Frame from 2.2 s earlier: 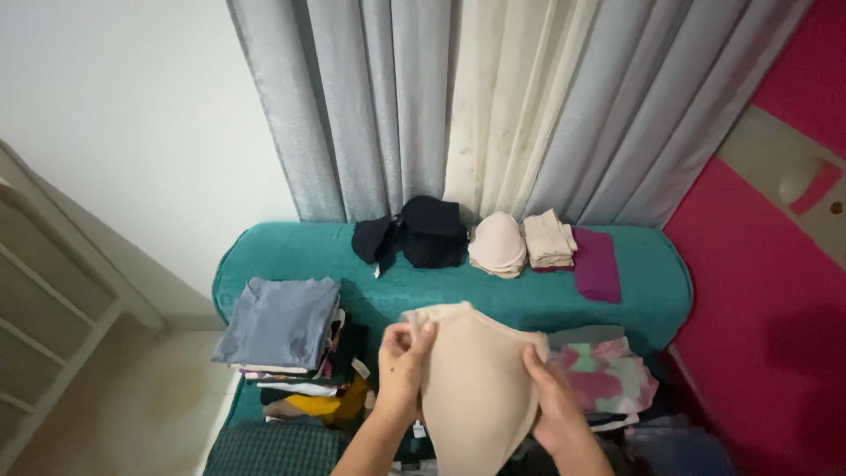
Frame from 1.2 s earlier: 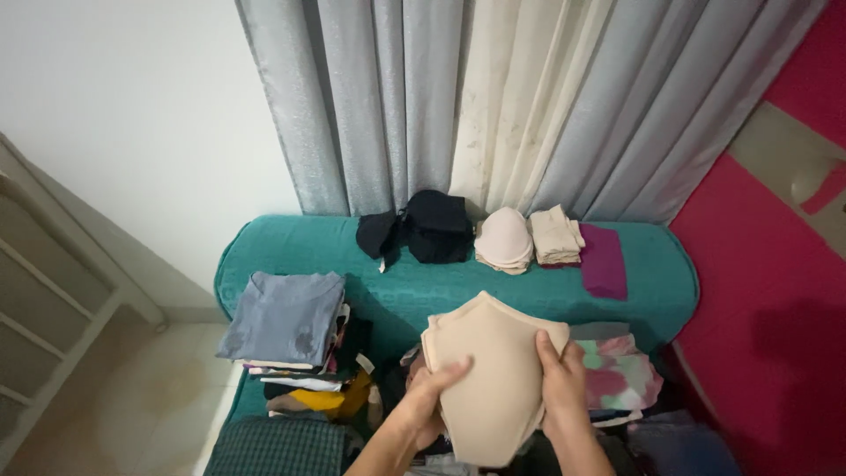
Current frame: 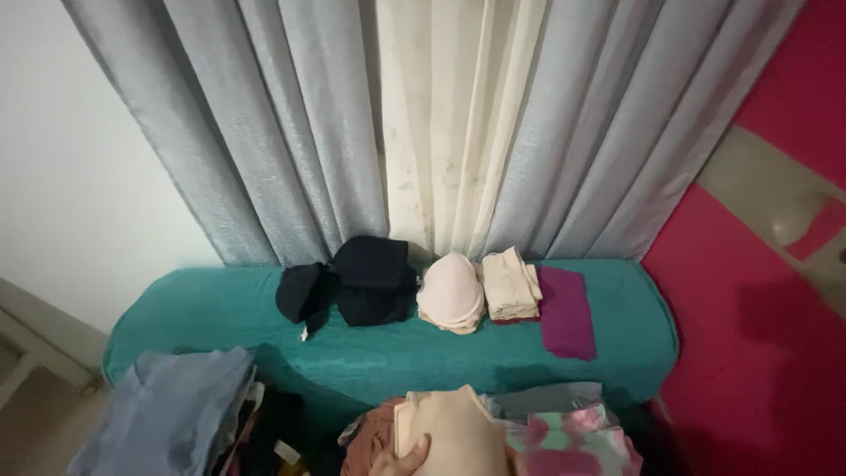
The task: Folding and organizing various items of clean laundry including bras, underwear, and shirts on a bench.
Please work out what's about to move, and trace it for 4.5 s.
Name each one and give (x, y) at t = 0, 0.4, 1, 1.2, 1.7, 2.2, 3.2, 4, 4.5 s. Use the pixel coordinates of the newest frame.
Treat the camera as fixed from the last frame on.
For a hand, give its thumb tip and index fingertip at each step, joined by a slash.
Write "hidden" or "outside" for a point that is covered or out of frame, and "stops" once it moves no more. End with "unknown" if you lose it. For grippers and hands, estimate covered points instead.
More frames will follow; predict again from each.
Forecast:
beige padded bra: (455, 433) (465, 415) (471, 413) (466, 418) (464, 426) (465, 410) (464, 262) (466, 268) (468, 268)
folded purple cloth: (566, 312) (566, 312) (566, 312) (566, 312) (566, 312) (566, 312) (566, 312) (594, 272) (588, 270)

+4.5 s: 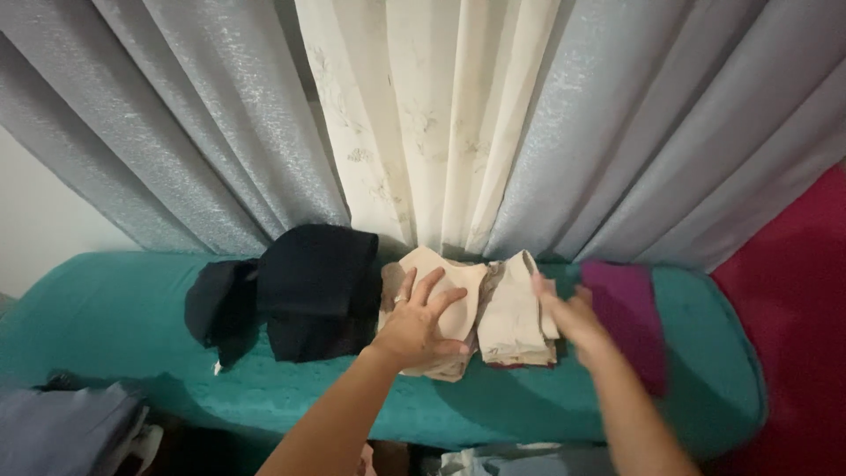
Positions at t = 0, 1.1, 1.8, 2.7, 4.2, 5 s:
beige padded bra: (439, 291) (426, 290) (445, 295) (440, 275) (370, 310) (370, 310)
salmon pink garment: (366, 461) (366, 461) (366, 461) (366, 461) outside outside
left hand: (462, 356)/(464, 295) (460, 363)/(459, 295) (462, 324)/(461, 274) (470, 323)/(451, 255) outside outside
right hand: (536, 287)/(591, 287) (470, 287)/(472, 277) (494, 276)/(479, 276) (477, 278)/(496, 243) outside outside

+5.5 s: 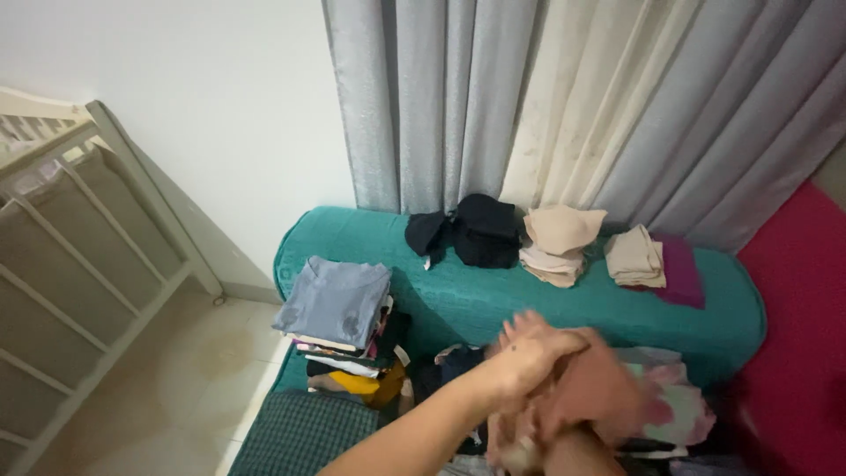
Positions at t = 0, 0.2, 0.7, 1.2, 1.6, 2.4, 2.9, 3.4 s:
salmon pink garment: (568, 394) (545, 379) (532, 343) (534, 353) (525, 380) (540, 396) (522, 348) (488, 345)
left hand: (574, 349)/(583, 355) (518, 351)/(545, 309) (457, 400)/(469, 360) (458, 333)/(483, 320) (404, 312)/(432, 303) (526, 339)/(562, 353) (430, 293)/(449, 301) (491, 276)/(500, 281)
right hand: (458, 299)/(441, 297) (462, 307)/(444, 305) (514, 330)/(492, 325) (561, 344)/(543, 334) (631, 363)/(605, 354) (534, 381)/(523, 372) (635, 324)/(617, 306) (560, 303)/(550, 294)

